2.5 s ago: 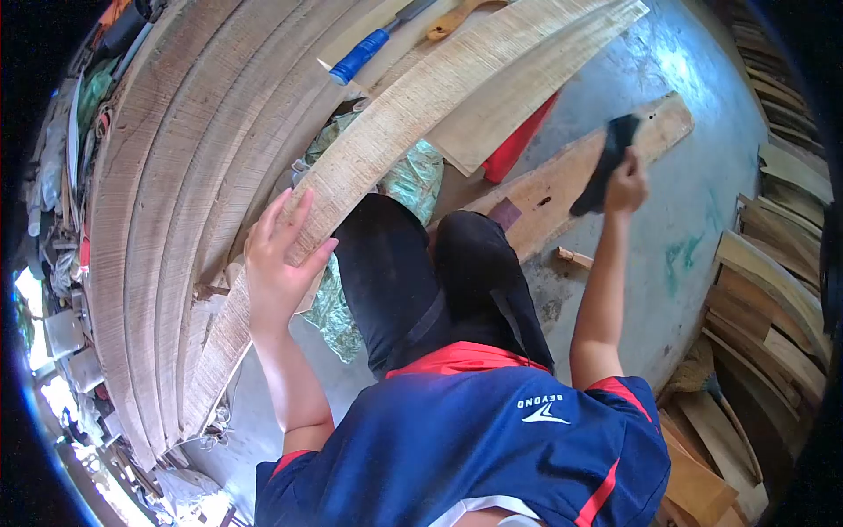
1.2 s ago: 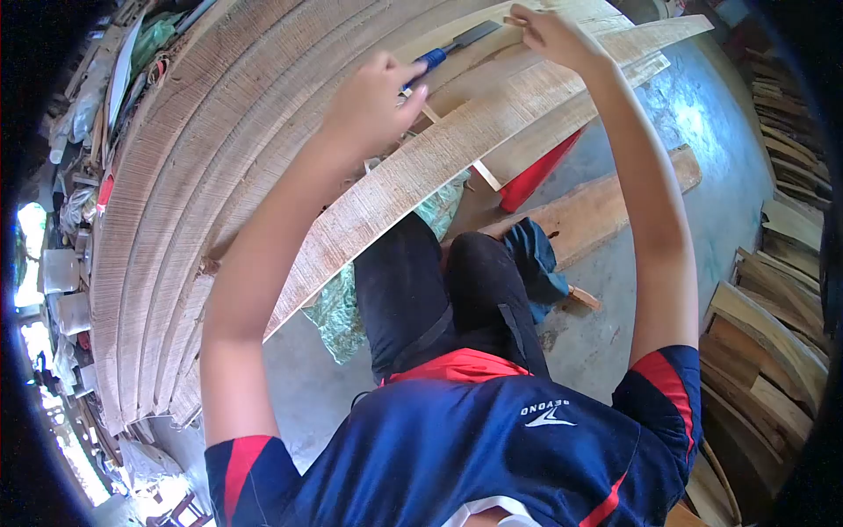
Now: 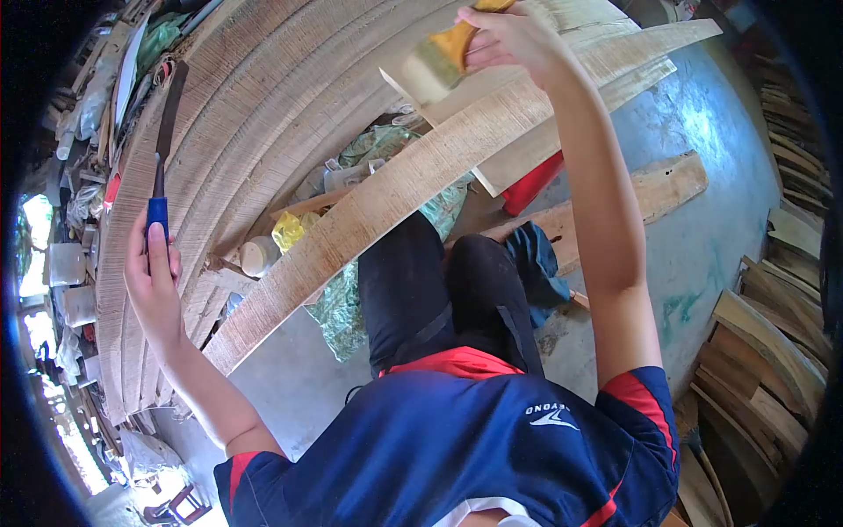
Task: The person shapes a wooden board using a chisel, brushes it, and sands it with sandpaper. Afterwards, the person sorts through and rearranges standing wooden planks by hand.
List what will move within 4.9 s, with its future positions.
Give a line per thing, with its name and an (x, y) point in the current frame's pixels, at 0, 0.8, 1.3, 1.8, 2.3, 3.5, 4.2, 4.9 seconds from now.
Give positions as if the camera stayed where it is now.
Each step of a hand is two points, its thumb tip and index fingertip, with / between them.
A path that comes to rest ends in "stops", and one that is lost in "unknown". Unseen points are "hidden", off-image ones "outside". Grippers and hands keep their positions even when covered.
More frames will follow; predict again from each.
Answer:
blue-handled chisel: (159, 178) (454, 63) stops
wooden-handled paintbrush: (450, 47) (527, 52) (517, 51) stops
dark teal cloth: (536, 267) (536, 267) (536, 267) (560, 289) (569, 350) (607, 80) (615, 27) (615, 27)
tapered live-edge wooden slab: (566, 227) (566, 227) (566, 227) (566, 227) (566, 227) (566, 227) (566, 227) (601, 222)
left hand: (154, 228)/(156, 208) (436, 88)/(436, 65) (403, 322)/(403, 302) (518, 262)/(515, 247) (510, 256)/(499, 228) (551, 257)/(560, 235) (436, 243)/(432, 240) (475, 258)/(449, 259)
right hand: (475, 13)/(476, 17) (558, 66)/(559, 48) (569, 255)/(581, 256) (557, 301)/(564, 304) (558, 362)/(570, 365) (639, 101)/(661, 67) (544, 283)/(533, 288) (518, 300)/(503, 311)

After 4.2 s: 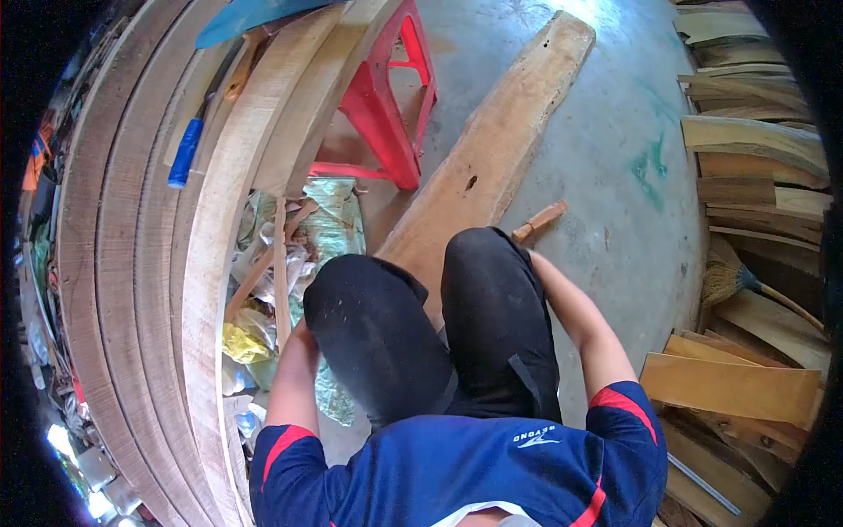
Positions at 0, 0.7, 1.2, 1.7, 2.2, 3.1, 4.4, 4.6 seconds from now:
tapered live-edge wooden slab: (490, 158) (477, 163) (608, 95) hidden hidden hidden hidden hidden
left hand: (356, 266)/(353, 264) (403, 255)/(384, 271) (484, 285)/(451, 314) unknown
right hand: (486, 232)/(481, 245) (474, 266)/(469, 285) (607, 265)/(593, 304) unknown

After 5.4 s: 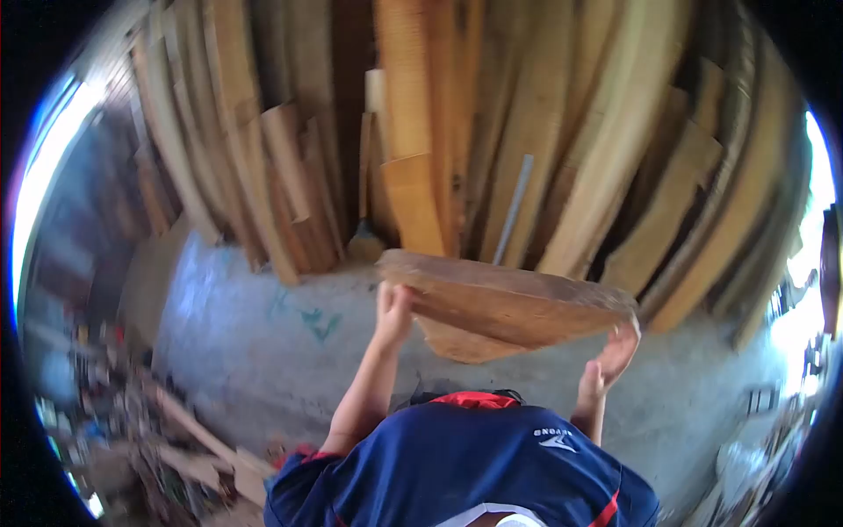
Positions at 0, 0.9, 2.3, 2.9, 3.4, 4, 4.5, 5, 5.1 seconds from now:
tapered live-edge wooden slab: (498, 316) (654, 329) (760, 178) (747, 163) (728, 166) stops
left hand: (397, 283)/(402, 277) (577, 306)/(567, 288) (708, 181)/(695, 185) (686, 144)/(679, 155) (685, 139)/(668, 140) (657, 219)/(649, 219) (715, 203)/(709, 186) (732, 206)/(729, 190) (713, 192)/(703, 187)
right hand: (594, 361)/(626, 317) (661, 369)/(658, 342) (743, 218)/(732, 227) (721, 172)/(714, 183) (705, 159)/(699, 167) (703, 209)/(699, 200) (723, 190)/(707, 178) (727, 185)/(708, 176) (740, 193)/(724, 173)

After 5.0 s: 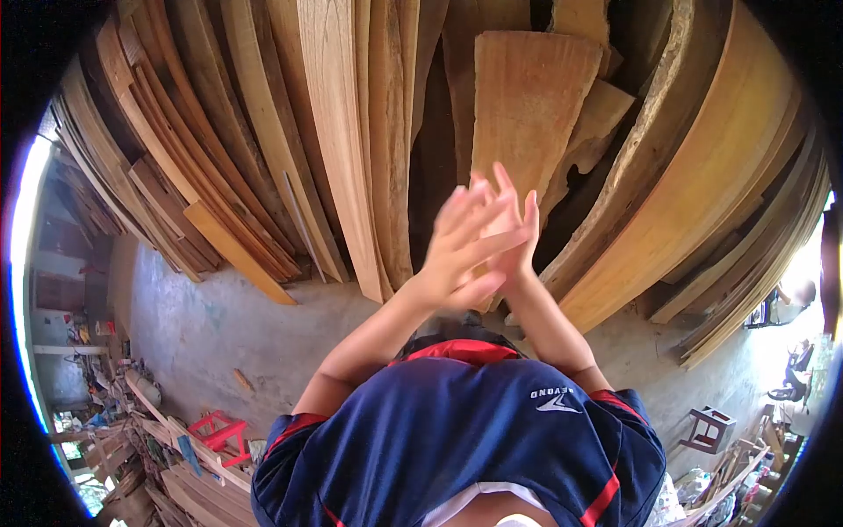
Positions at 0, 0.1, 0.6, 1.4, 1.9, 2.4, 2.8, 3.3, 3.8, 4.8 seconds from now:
left hand: (482, 271)/(505, 219) (484, 214)/(488, 192) (316, 246)/(348, 229) unknown
right hand: (536, 195)/(489, 171) (525, 236)/(486, 176) (501, 232)/(502, 222) unknown

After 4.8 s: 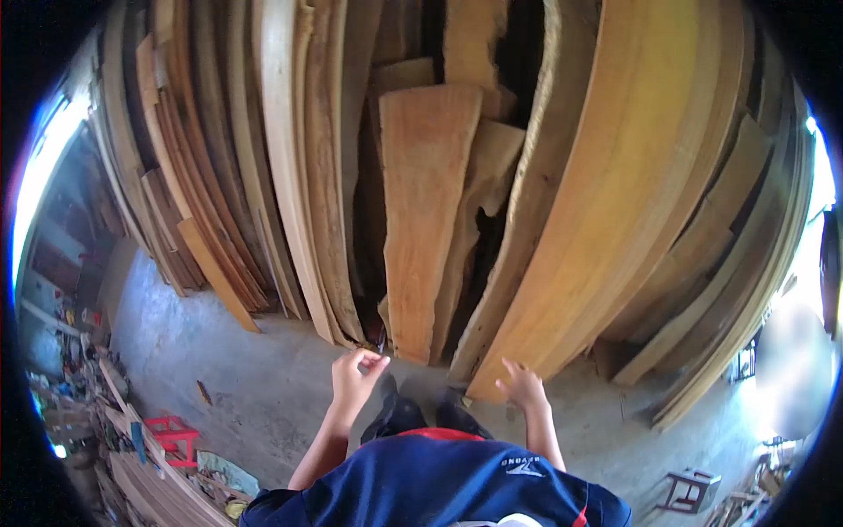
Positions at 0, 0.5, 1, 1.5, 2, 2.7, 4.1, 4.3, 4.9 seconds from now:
long pale grained plank: (282, 145) (282, 145) (282, 145) (282, 145) (276, 82) (225, 99) (193, 172) (173, 174) (158, 202)
left hand: (385, 360)/(378, 360) (284, 380)/(284, 379) (219, 361)/(219, 362) (207, 264)/(209, 259) (215, 244)/(218, 242) (205, 231)/(209, 229) (190, 219)/(200, 203) (197, 231)/(208, 214) (206, 292)/(215, 268)
right hand: (496, 384)/(505, 359) (388, 383)/(398, 367) (308, 376)/(315, 361) (282, 233)/(293, 220) (292, 158)/(312, 155) (258, 171)/(265, 177) (229, 239)/(237, 232) (225, 247)/(242, 232) (190, 288)/(220, 266)

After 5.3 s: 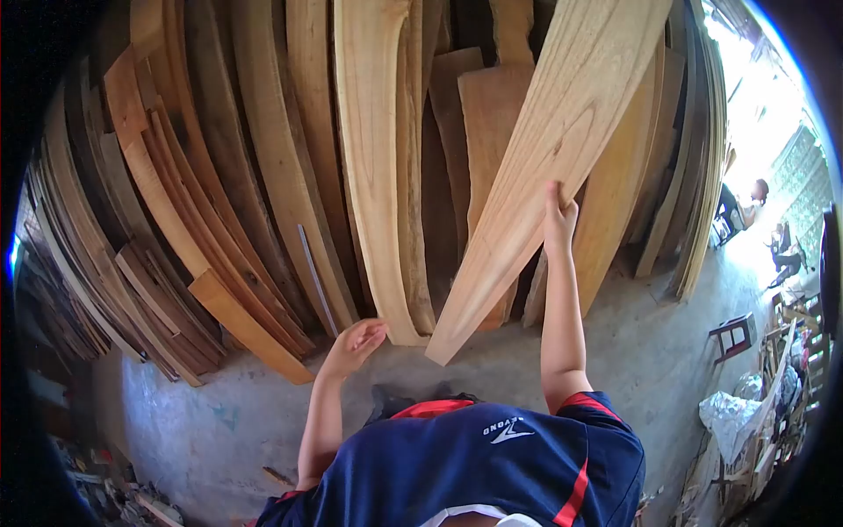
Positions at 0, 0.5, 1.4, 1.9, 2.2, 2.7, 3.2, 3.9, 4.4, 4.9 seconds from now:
long pale grained plank: (560, 145) (607, 306) (450, 521) (415, 500) (298, 473) outside outside outside (285, 517) outside
left hand: (382, 336)/(386, 323) (368, 375)/(373, 369) (372, 420)/(360, 406) (330, 426)/(337, 428) (260, 480)/(292, 480) outside outside outside outside/(448, 510) outside
right hand: (552, 181)/(544, 195) (630, 276)/(609, 281) (647, 433)/(614, 474) (444, 329)/(490, 421) (96, 219)/(107, 236) (152, 487)/(160, 491) outside outside (284, 489)/(295, 500) (290, 491)/(314, 496)

